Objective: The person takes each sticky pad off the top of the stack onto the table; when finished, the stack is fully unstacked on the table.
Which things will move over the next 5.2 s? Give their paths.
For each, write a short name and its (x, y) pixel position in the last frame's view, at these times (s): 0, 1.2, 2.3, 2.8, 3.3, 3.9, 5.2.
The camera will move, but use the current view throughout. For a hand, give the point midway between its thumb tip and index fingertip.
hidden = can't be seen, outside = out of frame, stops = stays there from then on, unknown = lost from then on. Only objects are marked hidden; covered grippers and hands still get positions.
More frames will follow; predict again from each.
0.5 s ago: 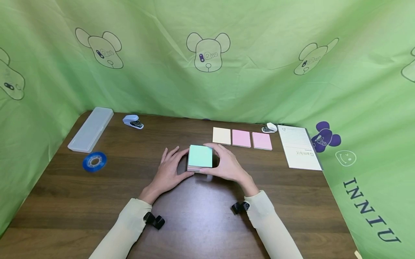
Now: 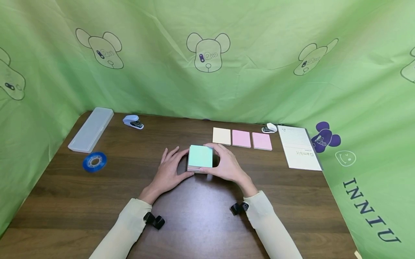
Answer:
teal sticky pad: (201, 156) (217, 152) (225, 155) stops
right hand: (204, 158) (221, 155) (230, 156) stops

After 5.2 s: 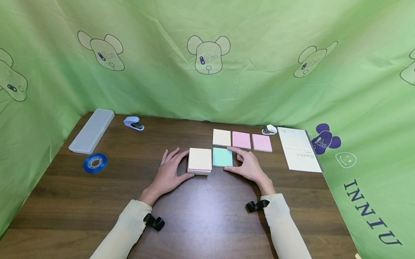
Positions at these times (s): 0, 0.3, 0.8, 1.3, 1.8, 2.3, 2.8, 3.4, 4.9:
pale yellow sticky pad: (200, 159) (200, 159) (200, 159) (200, 159) (200, 159) (200, 159) (202, 160) (204, 160) (213, 157)
right hand: (229, 158) (229, 157) (225, 153) (214, 156) (208, 159) (207, 161) (208, 163) (211, 164) (220, 161)

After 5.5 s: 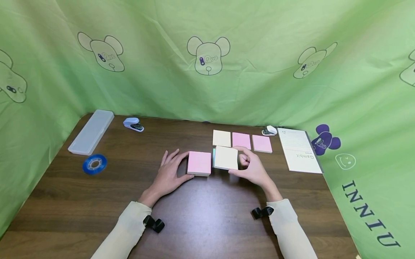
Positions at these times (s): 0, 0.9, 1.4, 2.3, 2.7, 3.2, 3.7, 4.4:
pale yellow sticky pad: (226, 158) (244, 160) stops
right hand: (233, 162) (252, 164) (253, 165) (251, 164) (251, 163) (251, 163) (251, 161) (238, 159)

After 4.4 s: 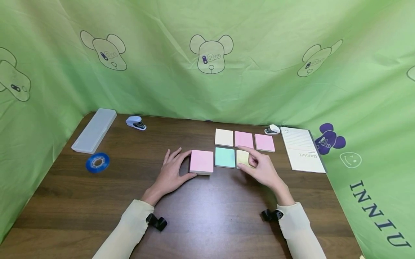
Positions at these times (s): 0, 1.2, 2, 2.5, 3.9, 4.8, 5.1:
light pink sticky pad: (202, 161) (202, 161) (202, 161) (202, 161) (217, 159) (238, 163) (247, 162)
right hand: (241, 158) (209, 163) (204, 164) (205, 164) (220, 162) (241, 165) (250, 164)

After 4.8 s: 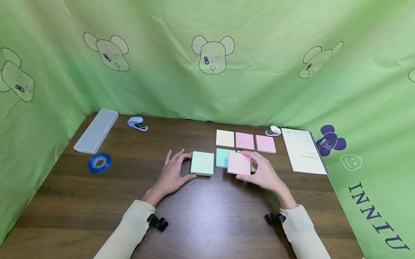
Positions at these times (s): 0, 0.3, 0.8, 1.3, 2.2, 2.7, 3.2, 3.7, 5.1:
light pink sticky pad: (239, 163) (248, 163) (259, 162) (267, 164) (271, 165) (271, 162) stops
right hand: (242, 165) (250, 165) (262, 164) (271, 166) (276, 166) (277, 165) (277, 165) (276, 165) (252, 160)

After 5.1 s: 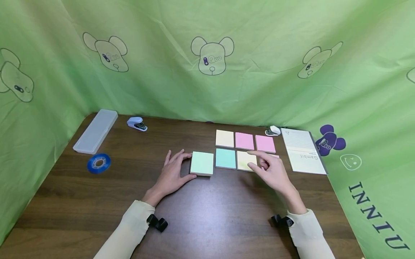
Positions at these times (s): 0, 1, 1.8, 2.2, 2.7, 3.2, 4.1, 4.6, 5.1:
light green sticky pad: (202, 163) (202, 163) (202, 163) (202, 162) (202, 162) (203, 162) (206, 161) (211, 162) (217, 166)
right hand: (252, 160) (226, 167) (210, 165) (208, 164) (209, 164) (210, 164) (212, 164) (216, 165) (222, 169)

